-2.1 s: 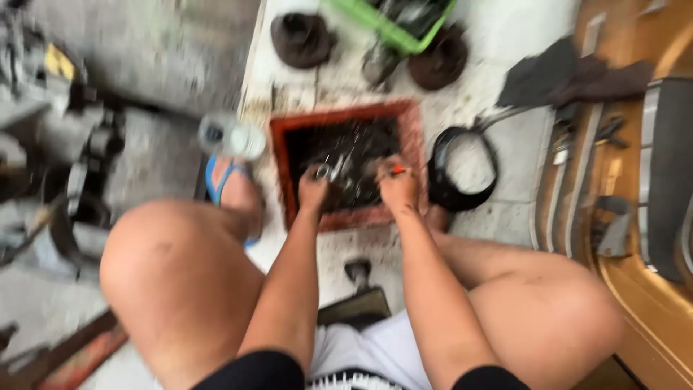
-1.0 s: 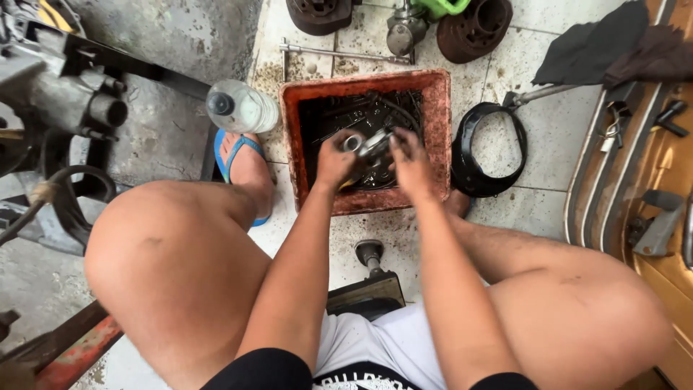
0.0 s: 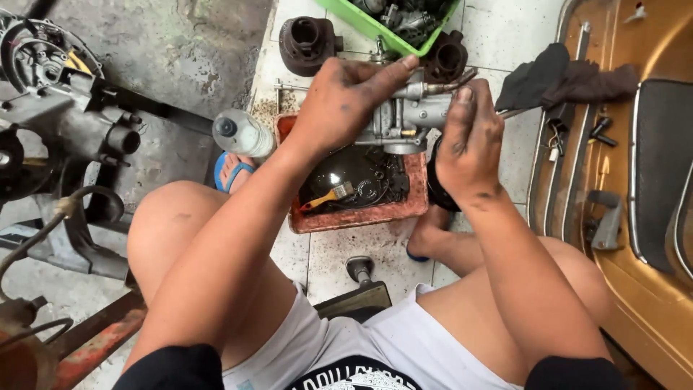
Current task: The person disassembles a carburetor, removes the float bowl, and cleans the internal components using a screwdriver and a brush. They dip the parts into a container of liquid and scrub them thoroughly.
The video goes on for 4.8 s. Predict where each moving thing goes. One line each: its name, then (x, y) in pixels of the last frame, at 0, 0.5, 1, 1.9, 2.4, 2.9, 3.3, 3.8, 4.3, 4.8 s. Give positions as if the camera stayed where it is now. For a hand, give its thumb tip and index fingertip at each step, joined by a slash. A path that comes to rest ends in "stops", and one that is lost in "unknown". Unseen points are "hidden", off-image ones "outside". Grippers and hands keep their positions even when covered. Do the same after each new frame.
silver carburetor body: (403, 113) (396, 106) (391, 108) (381, 105) stops
carburetor top cap with spring and slide: (447, 104) (454, 90) (436, 99) (433, 99) (433, 104) stops
left hand: (415, 68)/(376, 118) (398, 63)/(400, 105) (392, 71)/(386, 107) (376, 67)/(388, 76) (375, 71)/(392, 66) (384, 69)/(376, 100) (389, 69)/(381, 101) (386, 66)/(381, 98) (384, 60)/(390, 84) (385, 67)/(388, 94)
right hand: (464, 101)/(451, 113) (469, 88)/(449, 89) (433, 93)/(429, 98) (426, 105)/(424, 80) (428, 100)/(425, 109) (432, 103)/(422, 101) (438, 96)/(420, 103) (428, 106)/(420, 99) (429, 111)/(434, 82) (425, 119)/(424, 85)

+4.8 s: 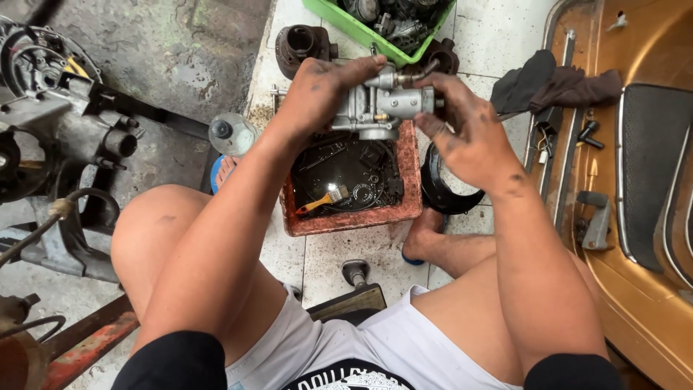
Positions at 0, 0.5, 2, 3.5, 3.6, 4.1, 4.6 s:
silver carburetor body: (376, 105) (376, 106) (380, 110) (371, 111) (368, 112) (368, 101) (367, 126)
carburetor top cap with spring and slide: (429, 101) (431, 102) (438, 106) (457, 110) (463, 106) (484, 90) (394, 132)
left hand: (378, 66)/(382, 93) (372, 69)/(386, 76) (389, 66)/(374, 105) (368, 76)/(374, 83) (370, 76)/(357, 108) (365, 71)/(370, 94) (349, 123)/(356, 128)
right hand: (417, 116)/(416, 84) (419, 108)/(420, 84) (429, 115)/(421, 97) (435, 102)/(430, 90) (444, 97)/(440, 87) (509, 86)/(499, 75) (398, 144)/(402, 139)

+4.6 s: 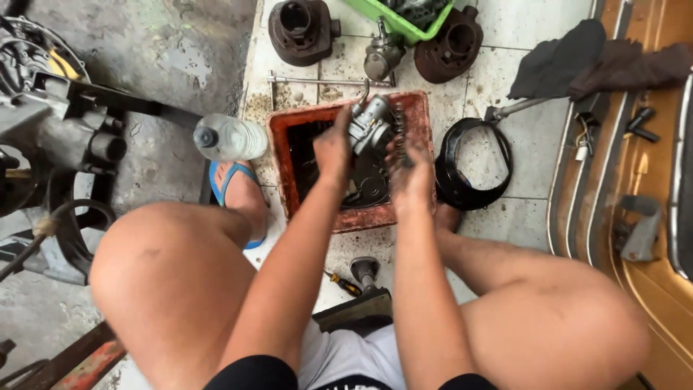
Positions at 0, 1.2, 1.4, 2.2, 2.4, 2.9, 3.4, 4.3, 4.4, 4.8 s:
silver carburetor body: (370, 125) (368, 161) (357, 184) (308, 237) (312, 236) (301, 219) (318, 193) (298, 99) (301, 92) (298, 47)
carburetor top cap with spring and slide: (400, 139) (399, 143) hidden hidden hidden (394, 154) stops
yellow and black screwdriver: (334, 277) (334, 277) (333, 275) (333, 266) (330, 262) (327, 262) (323, 257) (427, 179) (457, 167) (546, 156)
left hand: (350, 123)/(358, 125) (360, 151)/(357, 165) (343, 188)/(348, 178) (298, 228)/(293, 236) (310, 224)/(299, 239) (297, 209)/(292, 232) (303, 183)/(308, 184) (254, 72)/(320, 83) (270, 65)/(331, 74) outside/(326, 4)
right hand: (407, 142)/(412, 136) (393, 170)/(406, 160) (381, 194)/(377, 191) (333, 290)/(334, 273) (330, 272)/(330, 266) (327, 276)/(329, 273) (327, 264)/(330, 257) (475, 175)/(502, 153) (530, 166)/(558, 152) (650, 190)/(656, 170)

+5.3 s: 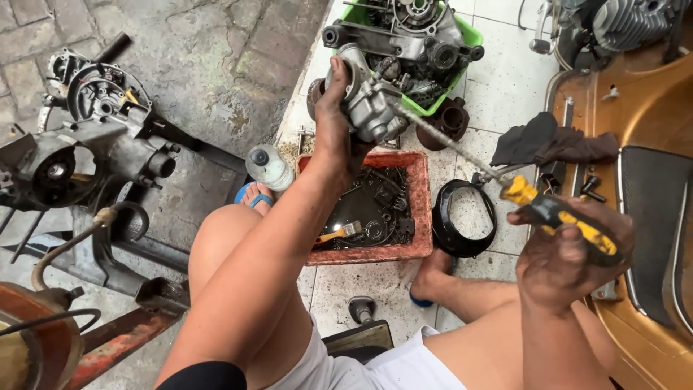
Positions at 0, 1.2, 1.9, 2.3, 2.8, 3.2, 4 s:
silver carburetor body: (365, 97) (366, 93) (356, 88) (349, 82) (323, 96) (326, 97) (344, 96)
yellow and black screwdriver: (511, 186) (500, 178) (484, 155) (489, 154) (450, 164) (459, 156) (476, 137)
left hand: (343, 69)/(368, 74) (347, 83)/(362, 77) (339, 79)/(344, 65) (351, 77)/(337, 61) (314, 94)/(285, 81) (320, 98)/(312, 88) (336, 95)/(320, 97)
right hand: (568, 237)/(582, 216) (546, 221)/(562, 206) (526, 179)/(522, 169) (535, 168)/(522, 183) (477, 168)/(463, 181) (467, 172)/(477, 147) (532, 137)/(531, 139)

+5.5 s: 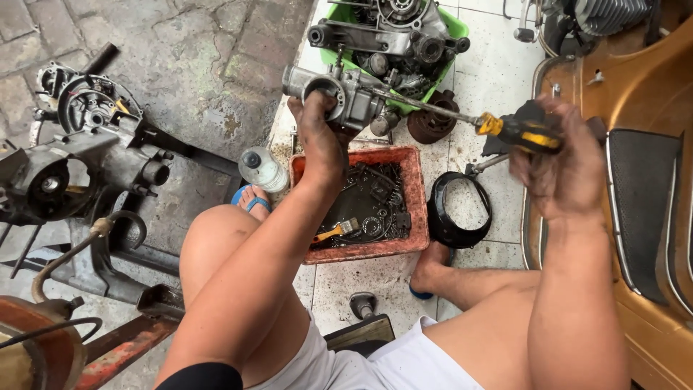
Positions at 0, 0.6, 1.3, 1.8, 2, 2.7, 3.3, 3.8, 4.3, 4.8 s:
silver carburetor body: (336, 95) (341, 97) (346, 98) (339, 96) (340, 96) (342, 97) (342, 101) (344, 104) stops
yellow and black screwdriver: (482, 122) (492, 121) (501, 121) (485, 122) (485, 122) (482, 128) (493, 115) (493, 110) (534, 102) (489, 100)
left hand: (327, 97)/(320, 96) (331, 100)/(322, 98) (333, 99)/(342, 98) (325, 99)/(328, 101) (326, 97)/(330, 99) (331, 100)/(332, 102) (331, 104)/(336, 102) (334, 105)/(338, 106) (333, 104)/(328, 104) (339, 109)/(340, 107)
right hand: (569, 108)/(537, 110) (547, 136)/(558, 103) (556, 134)/(578, 99) (542, 130)/(552, 111) (570, 110)/(532, 114) (544, 119)/(546, 112) (586, 104)/(526, 145) (535, 138)/(561, 101) (636, 88)/(628, 92) (579, 82)/(579, 75)

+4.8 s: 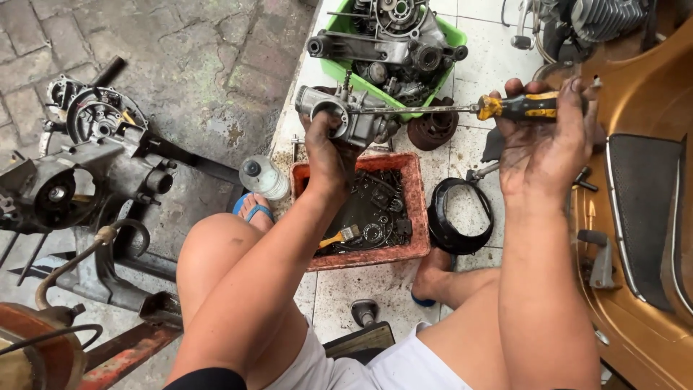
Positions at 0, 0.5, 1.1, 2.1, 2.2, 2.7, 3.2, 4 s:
silver carburetor body: (344, 115) (348, 115) (369, 136) (352, 114) (349, 115) stops
yellow and black screwdriver: (481, 107) (516, 105) (545, 114) (545, 128) (536, 143) (526, 167) (552, 185) (527, 194)
left hand: (335, 117)/(336, 115) (335, 116)/(341, 114) (356, 133)/(395, 97) (327, 99)/(356, 97) (328, 105)/(353, 96) (310, 106)/(361, 107) (316, 99)/(376, 100) (318, 108)/(380, 106)
right hand: (569, 89)/(569, 82) (609, 91)/(599, 92) (637, 107)/(632, 104) (653, 130)/(636, 125) (650, 151)/(633, 142) (645, 194)/(642, 171) (677, 236)/(648, 198) (647, 244)/(665, 213)

